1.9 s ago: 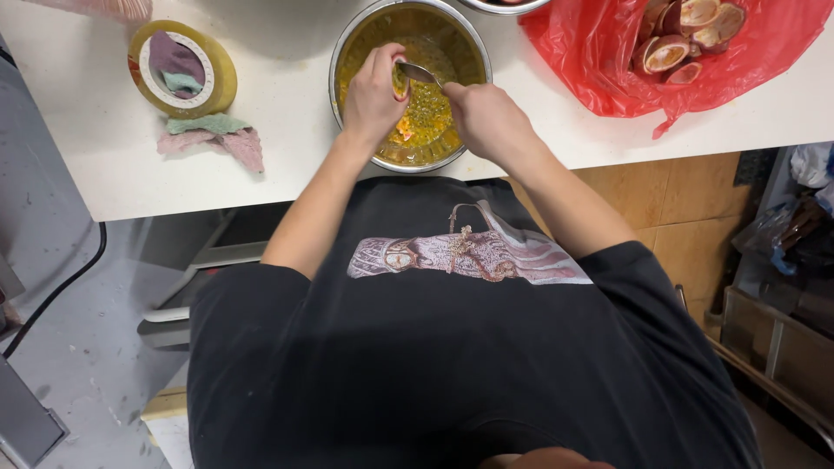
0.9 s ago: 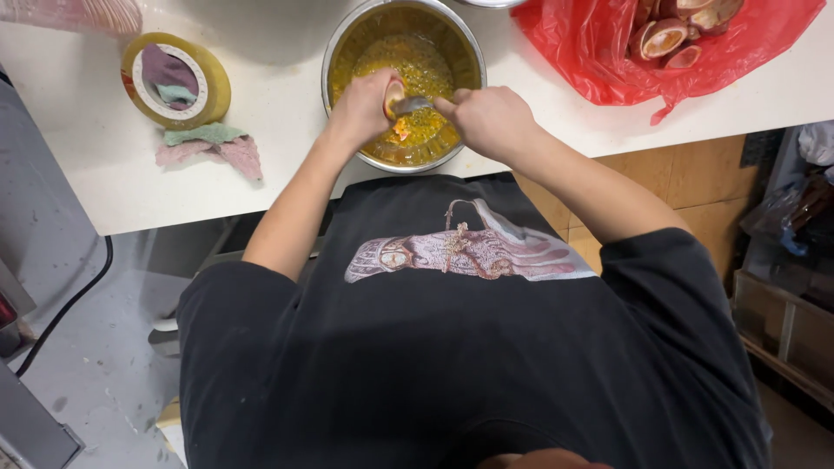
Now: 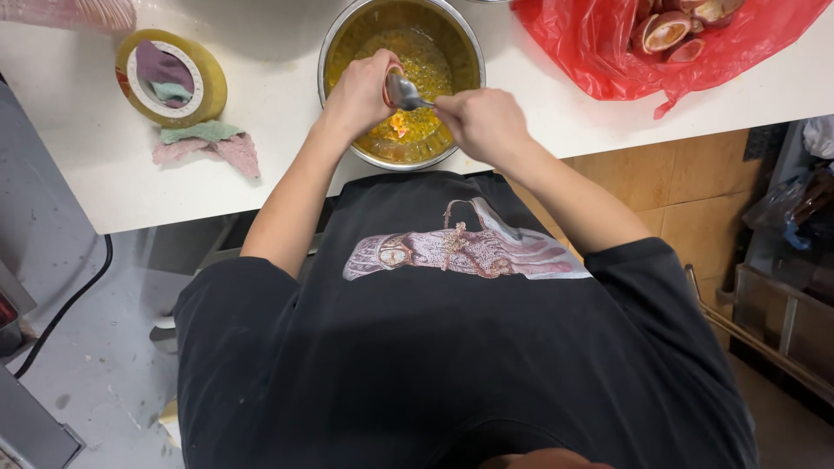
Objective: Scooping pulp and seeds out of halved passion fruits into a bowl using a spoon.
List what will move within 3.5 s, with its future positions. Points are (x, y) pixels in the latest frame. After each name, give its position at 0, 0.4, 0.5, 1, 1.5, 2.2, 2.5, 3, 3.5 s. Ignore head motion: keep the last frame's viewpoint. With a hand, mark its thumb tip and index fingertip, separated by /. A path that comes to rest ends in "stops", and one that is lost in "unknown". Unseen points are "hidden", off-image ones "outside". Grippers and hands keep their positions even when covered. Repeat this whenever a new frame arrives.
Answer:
metal spoon: (412, 96) (428, 85) (430, 84) (418, 99) (422, 100) (398, 117) (383, 119) (388, 121) (372, 129)
passion fruit half: (392, 86) (383, 83) (391, 82) (391, 81) (377, 80) (359, 109) (349, 109) (342, 112) (342, 113)
left hand: (396, 92)/(393, 67) (385, 91)/(383, 63) (390, 89)/(389, 64) (395, 75)/(393, 63) (377, 85)/(374, 62) (365, 137)/(358, 87) (366, 133)/(347, 86) (362, 137)/(342, 89) (360, 138)/(341, 91)
right hand: (440, 111)/(447, 113) (460, 105)/(467, 104) (457, 102)/(466, 105) (446, 114)/(444, 120) (446, 111)/(454, 112) (427, 136)/(423, 130) (409, 141)/(404, 134) (410, 143)/(406, 141) (400, 152)/(399, 148)

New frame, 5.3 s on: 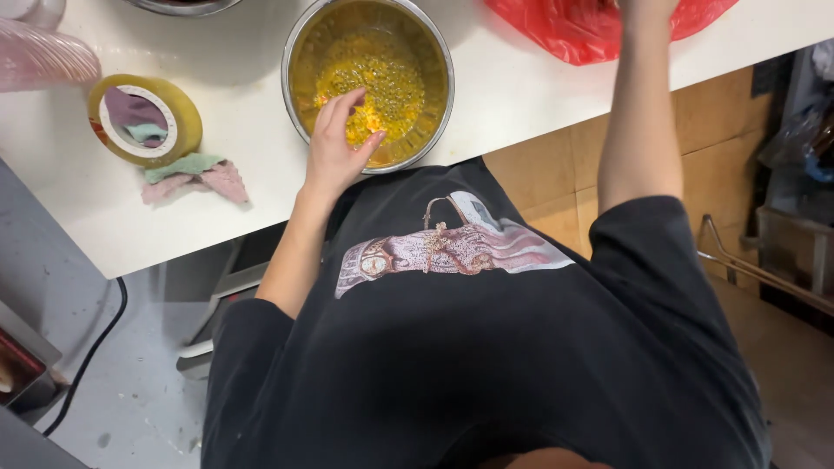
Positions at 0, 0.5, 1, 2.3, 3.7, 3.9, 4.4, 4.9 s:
metal spoon: hidden hidden hidden (343, 116) (354, 112) (356, 99) (351, 123) (350, 116)
passion fruit half: hidden hidden outside (318, 99) (335, 93) stops
left hand: (380, 136)/(362, 92) (372, 131)/(351, 90) (365, 104)/(355, 78) (285, 79)/(315, 79) (320, 77)/(333, 87) (311, 77)/(323, 78) (311, 71)/(327, 75) (313, 77)/(330, 81)

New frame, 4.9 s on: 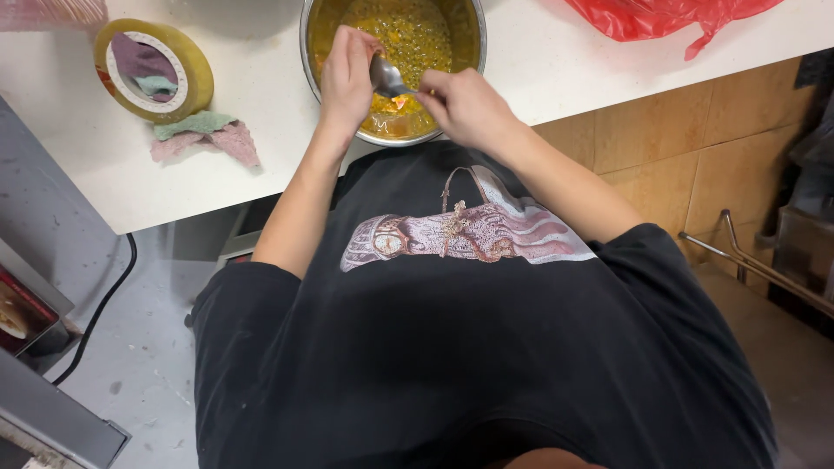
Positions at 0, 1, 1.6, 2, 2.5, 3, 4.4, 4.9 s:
metal spoon: (392, 81) (385, 77) (397, 64) (392, 89) (360, 89) (355, 94) (352, 96) (345, 100)
passion fruit half: (371, 55) (350, 66) (349, 63) (332, 67) (315, 84) (319, 90) (312, 91) (311, 92)
left hand: (356, 35)/(371, 42) (326, 34)/(345, 49) (330, 31)/(342, 45) (343, 49)/(342, 53) (320, 56)/(309, 72) (304, 54)/(309, 73) (309, 62)/(301, 74) (303, 62)/(298, 73)
right hand: (418, 98)/(422, 96) (416, 95)/(425, 95) (430, 88)/(436, 87) (426, 107)/(430, 108) (391, 109)/(392, 105) (385, 114)/(387, 112) (385, 118)/(386, 115) (375, 121)/(378, 116)

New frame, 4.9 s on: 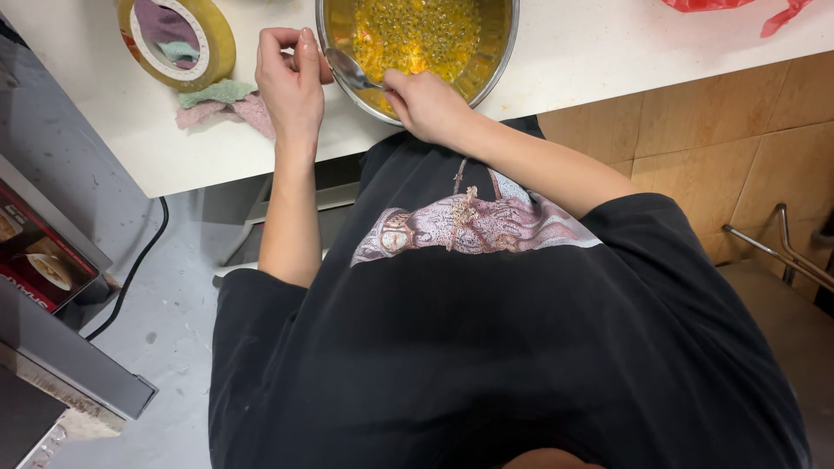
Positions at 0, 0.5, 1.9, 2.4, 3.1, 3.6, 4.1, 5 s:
metal spoon: (353, 73) (399, 38) hidden hidden outside outside (369, 39) (365, 58)
passion fruit half: (317, 64) (328, 64) outside outside hidden hidden hidden hidden
passion fruit half: hidden hidden hidden hidden outside (379, 6) (352, 33) (347, 43)
left hand: (307, 32)/(303, 43) (288, 28)/(326, 39) outside unknown
right hand: (385, 96)/(389, 90) (423, 69)/(426, 65) (495, 6)/outside outside outside (471, 15)/outside (403, 57)/(387, 40) (391, 71)/(384, 58)

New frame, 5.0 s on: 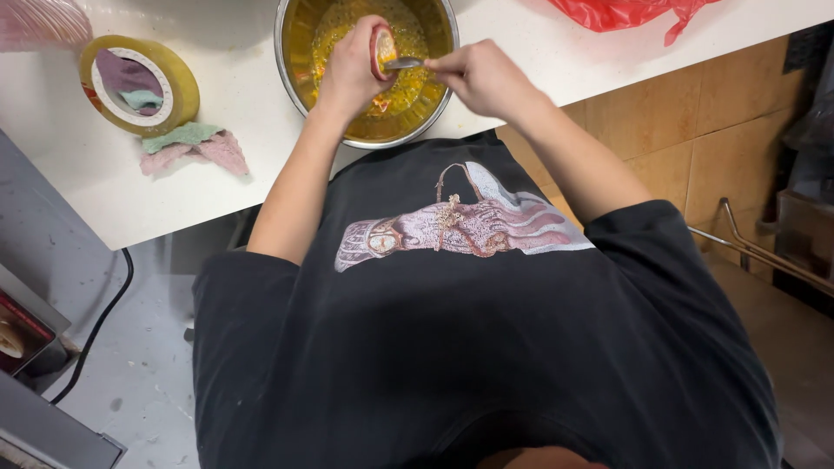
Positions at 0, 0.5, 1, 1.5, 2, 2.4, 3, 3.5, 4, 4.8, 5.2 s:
metal spoon: (409, 63) (408, 56) (383, 70) (382, 81) (390, 76) (397, 74) (380, 73) (382, 84) (376, 66) (384, 87) (380, 88)
passion fruit half: (383, 52) (378, 57) (357, 71) (360, 78) (359, 80) (355, 81) (361, 79) (359, 77) (339, 67) (357, 81) (351, 76)
left hand: (394, 73)/(383, 24) (388, 79)/(379, 31) (369, 111)/(362, 61) (369, 119)/(366, 71) (369, 119)/(363, 75) (373, 127)/(367, 86) (377, 113)/(367, 64) (375, 112)/(364, 63) (358, 93)/(338, 41) (371, 98)/(361, 51) (365, 96)/(352, 47)
right hand: (436, 74)/(427, 62) (437, 70)/(424, 62) (423, 84)/(403, 71) (417, 92)/(401, 83) (424, 87)/(411, 80) (428, 87)/(420, 81) (417, 88)/(403, 77) (417, 93)/(405, 81) (414, 76)/(420, 76) (411, 94)/(420, 95) (413, 92)/(419, 91)

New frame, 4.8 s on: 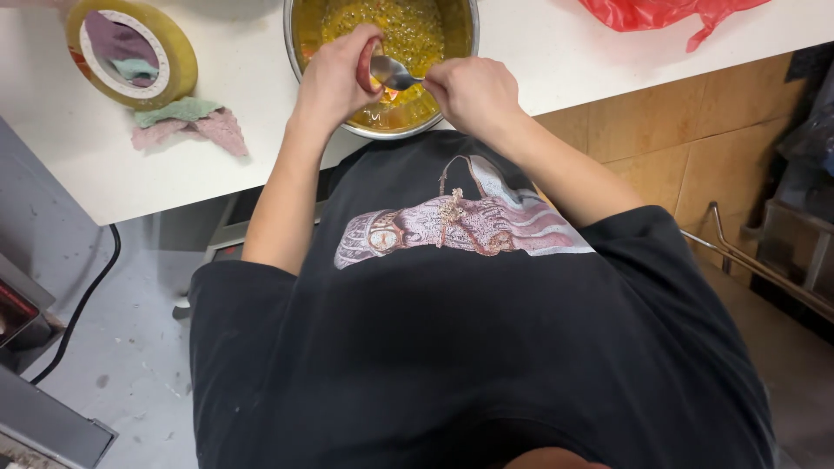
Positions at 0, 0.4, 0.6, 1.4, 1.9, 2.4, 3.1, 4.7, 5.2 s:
metal spoon: (397, 74) (394, 75) (399, 52) (404, 68) (373, 94) (345, 98) (347, 87) hidden outside
passion fruit half: (370, 65) (364, 60) (364, 53) (352, 57) (306, 84) (306, 84) (303, 83) hidden hidden
left hand: (383, 85)/(377, 35) (377, 81)/(367, 29) (383, 77)/(368, 22) (371, 78)/(352, 24) (335, 109)/(295, 58) (337, 114)/(284, 63) (334, 113)/(286, 62) (425, 57)/outside unknown
right hand: (426, 83)/(434, 85) (428, 82)/(434, 81) (433, 65)/(440, 64) (432, 82)/(436, 81) (403, 106)/(405, 101) (373, 114)/(373, 109) (378, 107)/(379, 104) unknown

